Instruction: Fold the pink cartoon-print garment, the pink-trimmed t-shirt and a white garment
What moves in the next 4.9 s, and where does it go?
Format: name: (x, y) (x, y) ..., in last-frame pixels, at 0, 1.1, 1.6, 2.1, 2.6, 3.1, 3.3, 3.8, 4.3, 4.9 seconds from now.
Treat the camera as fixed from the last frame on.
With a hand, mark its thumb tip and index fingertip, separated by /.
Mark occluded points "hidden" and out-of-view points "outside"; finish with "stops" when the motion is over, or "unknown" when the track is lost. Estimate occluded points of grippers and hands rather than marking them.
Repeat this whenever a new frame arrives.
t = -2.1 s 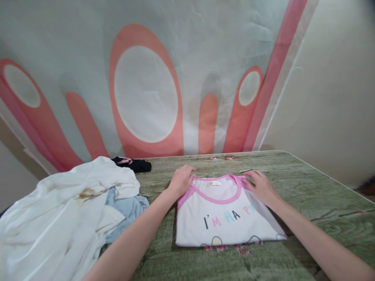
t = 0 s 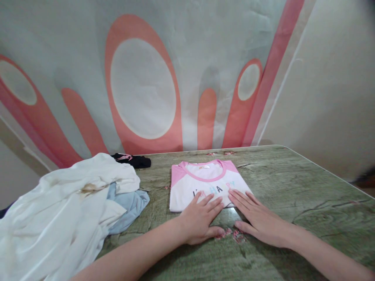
pink-trimmed white t-shirt: (209, 184) (209, 186) (214, 181) (212, 171) stops
left hand: (226, 233)/(226, 206) (169, 204)/(173, 191) (171, 210)/(171, 207) (185, 198)/(186, 188) (185, 199)/(185, 189) (186, 199)/(183, 195) (182, 198)/(181, 198) (182, 200)/(190, 190) (180, 196)/(184, 193) (181, 199)/(183, 187)
right hand: (238, 224)/(229, 198) (230, 210)/(223, 190) (224, 188)/(220, 175) (221, 175)/(218, 166) (192, 178)/(190, 171) (188, 173)/(189, 166) unknown

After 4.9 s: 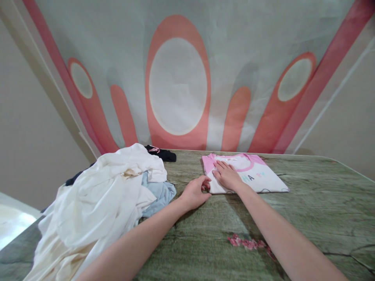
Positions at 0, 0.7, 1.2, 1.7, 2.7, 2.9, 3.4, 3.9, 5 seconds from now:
pink-trimmed white t-shirt: (241, 173) (241, 173) (241, 173) (241, 173) (239, 173) (237, 172) (228, 173) (224, 172) (224, 169)
left hand: (209, 196)/(211, 184) (207, 192)/(211, 185) (202, 190)/(208, 186) (206, 192)/(212, 192) (221, 210)/(222, 189) (215, 203)/(217, 184) (227, 193)/(228, 181) (237, 188)/(236, 176) (244, 189)/(246, 180)
right hand: (214, 172)/(215, 164) (215, 171)/(215, 163) (212, 175)/(210, 174) (210, 176)/(208, 173) (235, 160)/(229, 158) (257, 172)/(249, 170) (259, 194)/(247, 189) (259, 196)/(258, 198) (249, 204)/(245, 200)

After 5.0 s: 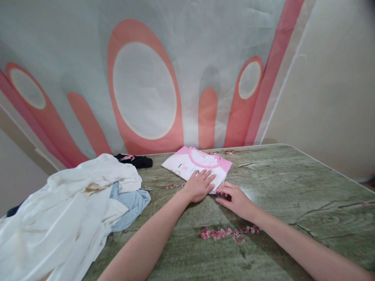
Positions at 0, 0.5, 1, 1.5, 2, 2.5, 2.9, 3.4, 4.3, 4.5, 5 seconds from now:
pink-trimmed white t-shirt: (198, 169) (198, 169) (198, 169) (198, 170) (197, 169) (201, 172) (200, 177) (199, 174) (201, 178) (201, 178) (199, 170)
left hand: (214, 186)/(217, 177) (214, 186)/(217, 177) (214, 187)/(217, 179) (216, 192)/(219, 181) (215, 191)/(219, 180) (211, 199)/(218, 186) (205, 189)/(212, 183) (222, 209)/(225, 191) (203, 202)/(207, 187) (203, 209)/(207, 190) (189, 186)/(192, 170)
right hand: (218, 199)/(215, 195) (218, 197)/(218, 199) (224, 198)/(220, 199) (228, 199)/(217, 199) (228, 196)/(217, 195) (222, 205)/(216, 190) (215, 228)/(205, 214) (241, 185)/(226, 179) (217, 218)/(203, 212) (231, 191)/(220, 188) (241, 178)/(234, 172)

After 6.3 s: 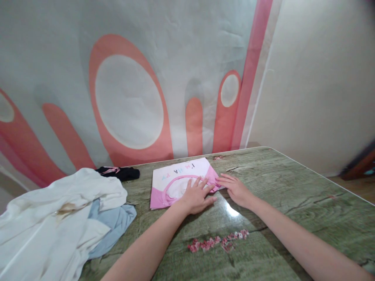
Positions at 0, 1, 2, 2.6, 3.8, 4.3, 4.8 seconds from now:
left hand: (216, 198)/(215, 186) (199, 186)/(201, 176) (202, 197)/(205, 196) (197, 202)/(198, 203) (189, 203)/(191, 204) (204, 208)/(199, 200) (206, 209)/(205, 205)
right hand: (230, 188)/(216, 183) (224, 203)/(210, 198) (214, 203)/(211, 196) (205, 187)/(204, 190) (219, 197)/(215, 199) (213, 204)/(211, 206) (222, 187)/(221, 188)

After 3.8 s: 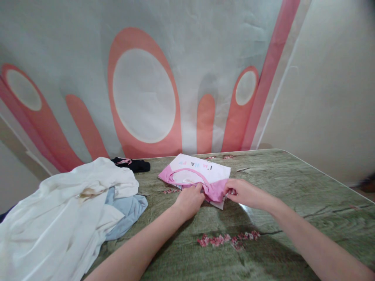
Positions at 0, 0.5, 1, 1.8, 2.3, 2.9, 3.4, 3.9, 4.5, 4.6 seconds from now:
left hand: (199, 198)/(201, 200) (215, 204)/(210, 196) (217, 205)/(216, 202) (223, 205)/(222, 204) (227, 210)/(227, 199) (221, 202)/(224, 200) (220, 208)/(223, 205) (219, 210)/(223, 208) (231, 225)/(230, 199) (230, 227)/(230, 200)
right hand: (230, 195)/(225, 197) (224, 201)/(222, 203) (233, 185)/(232, 187) (231, 180)/(227, 181) (236, 178)/(229, 175) (233, 178)/(226, 177) (237, 177)/(227, 173) (238, 179)/(226, 172) (224, 182)/(221, 172) (226, 180)/(223, 172)

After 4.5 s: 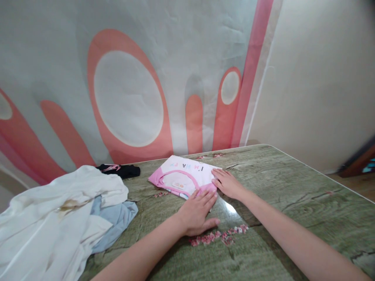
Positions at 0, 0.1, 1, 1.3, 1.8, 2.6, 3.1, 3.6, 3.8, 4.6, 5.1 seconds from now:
pink-trimmed white t-shirt: (186, 177) (186, 177) (188, 178) (194, 179) (195, 176) (203, 178) (203, 178) (204, 179) (204, 179) (201, 178) (197, 180)
left hand: (220, 223)/(219, 197) (219, 226)/(219, 199) (196, 196)/(197, 184) (178, 184)/(179, 175) (181, 187)/(180, 177) (177, 185)/(179, 182) (170, 183)/(174, 176) (175, 182)/(172, 186) (178, 184)/(179, 180) (177, 188)/(175, 191) (192, 192)/(195, 183)
right hand: (214, 181)/(211, 172) (216, 179)/(213, 171) (205, 198)/(201, 185) (218, 189)/(209, 181) (214, 189)/(209, 178) (231, 175)/(229, 170) (212, 191)/(209, 179) (225, 182)/(218, 175) (223, 180)/(215, 174) (216, 192)/(206, 184) (208, 198)/(199, 186)

